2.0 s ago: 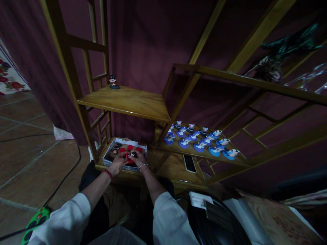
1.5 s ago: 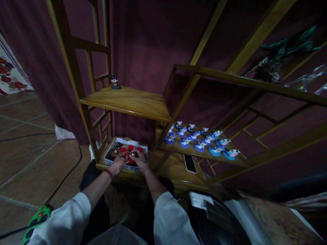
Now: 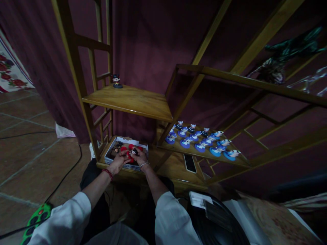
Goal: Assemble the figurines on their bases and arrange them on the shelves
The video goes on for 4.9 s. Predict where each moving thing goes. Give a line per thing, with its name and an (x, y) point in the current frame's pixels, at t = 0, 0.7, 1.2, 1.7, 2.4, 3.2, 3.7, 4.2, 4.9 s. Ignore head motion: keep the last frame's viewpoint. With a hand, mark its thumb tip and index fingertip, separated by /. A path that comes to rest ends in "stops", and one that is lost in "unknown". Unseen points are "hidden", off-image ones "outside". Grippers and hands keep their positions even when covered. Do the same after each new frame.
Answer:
black-haired figurine in red outfit: (133, 153) (132, 151) (131, 150) (131, 149) (129, 149) (126, 147) (124, 146) (123, 143) (120, 140)
round red base: (128, 155) (128, 154) (128, 153) (127, 153) (126, 153) (125, 152) (123, 151) (122, 149) (119, 146)
right hand: (131, 155)/(132, 148) (130, 154)/(132, 146) (129, 154)/(132, 145) (128, 156)/(132, 144) (126, 156)/(131, 144) (124, 155)/(126, 145) (121, 155)/(124, 144) (120, 153)/(123, 142) (118, 151)/(121, 138)

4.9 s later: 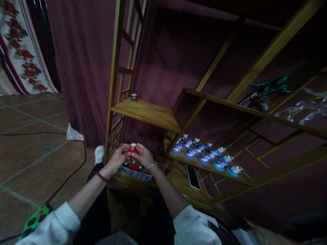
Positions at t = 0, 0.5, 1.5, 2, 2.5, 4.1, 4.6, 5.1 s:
black-haired figurine in red outfit: (133, 145) (134, 142) (136, 131) (138, 123) (146, 107) (147, 98) stops
round red base: (132, 150) (133, 148) (134, 138) (136, 130) (143, 115) (146, 104) stops
left hand: (133, 154)/(133, 149) (132, 151)/(133, 145) (134, 141)/(133, 134) (135, 132)/(135, 125) (142, 117)/(141, 111) (143, 105)/(140, 101) stops
right hand: (131, 155)/(134, 144) (132, 152)/(134, 141) (133, 144)/(135, 135) (135, 135)/(137, 126) (142, 119)/(144, 112) (144, 106)/(147, 102) stops

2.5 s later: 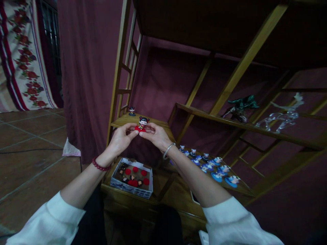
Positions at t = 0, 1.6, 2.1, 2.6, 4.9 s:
black-haired figurine in red outfit: (143, 123) (143, 113) stops
round red base: (141, 129) (143, 118) stops
left hand: (139, 132)/(139, 126) (140, 120)/(137, 115) (140, 119)/(138, 114) (140, 118)/(137, 114) (134, 117)/(137, 116)
right hand: (139, 134)/(142, 127) (141, 120)/(144, 117) stops

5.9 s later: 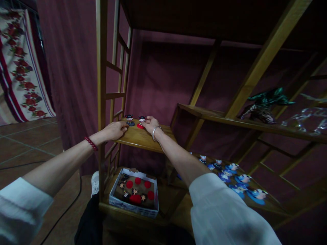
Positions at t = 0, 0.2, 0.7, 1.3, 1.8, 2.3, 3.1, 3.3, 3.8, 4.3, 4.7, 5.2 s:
left hand: (127, 129)/(130, 126) (130, 128)/(131, 126) (131, 129)/(131, 127) (131, 129)/(131, 127) (132, 129)/(131, 129) (132, 129)/(131, 128) (132, 129)/(131, 128) (132, 129)/(131, 128) (130, 128)/(130, 127) (128, 128)/(128, 128) (130, 137)/(133, 134) (132, 156)/(140, 143)
right hand: (141, 123)/(145, 118) (142, 117)/(141, 111) (129, 118)/(125, 113) (130, 121)/(126, 116) (130, 122)/(127, 117) (131, 122)/(127, 116) (141, 121)/(139, 117) (141, 121)/(139, 117) (145, 119)/(143, 113) (148, 122)/(147, 119) (145, 127)/(144, 127) (140, 141)/(137, 140)

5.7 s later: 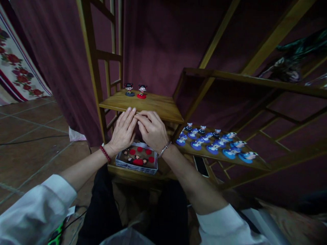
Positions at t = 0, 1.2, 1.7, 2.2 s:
left hand: (136, 130)/(140, 117) (133, 160)/(135, 161) unknown
right hand: (141, 122)/(133, 117) (139, 161)/(136, 160) stops

